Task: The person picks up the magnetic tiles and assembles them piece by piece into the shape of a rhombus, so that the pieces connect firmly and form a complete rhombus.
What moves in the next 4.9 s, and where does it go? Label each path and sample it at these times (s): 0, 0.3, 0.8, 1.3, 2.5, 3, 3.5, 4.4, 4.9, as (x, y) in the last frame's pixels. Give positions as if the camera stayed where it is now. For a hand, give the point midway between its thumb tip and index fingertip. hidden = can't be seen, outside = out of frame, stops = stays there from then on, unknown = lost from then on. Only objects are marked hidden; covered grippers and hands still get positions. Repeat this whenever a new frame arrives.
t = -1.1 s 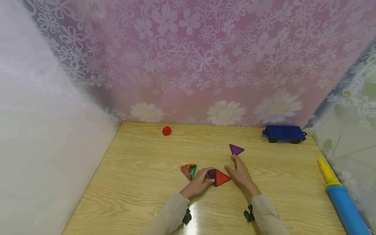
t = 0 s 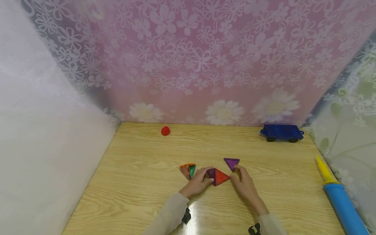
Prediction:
purple triangular magnetic tile: (232, 163) (232, 163) (232, 163) (231, 166) (227, 168) (225, 170) (224, 172) (221, 175) (222, 176)
right hand: (236, 170) (240, 162) (237, 162) (237, 165) (232, 164) (232, 165) (229, 167) (225, 170) (225, 174)

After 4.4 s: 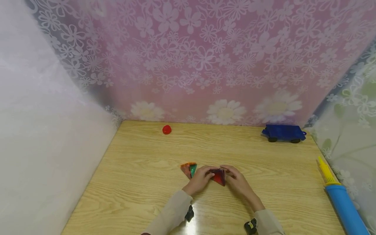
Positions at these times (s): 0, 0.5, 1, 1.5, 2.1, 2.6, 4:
purple triangular magnetic tile: (222, 175) (223, 176) (222, 175) (222, 175) (221, 173) (220, 172) (215, 171)
orange and green magnetic tile pyramid: (190, 169) (190, 169) (190, 169) (189, 170) (196, 170) (203, 171) (204, 171)
left hand: (220, 171) (218, 167) (197, 155) (194, 168) (202, 168) (209, 168) (210, 168)
right hand: (226, 170) (227, 173) (227, 173) (224, 173) (223, 172) (222, 170) (216, 167)

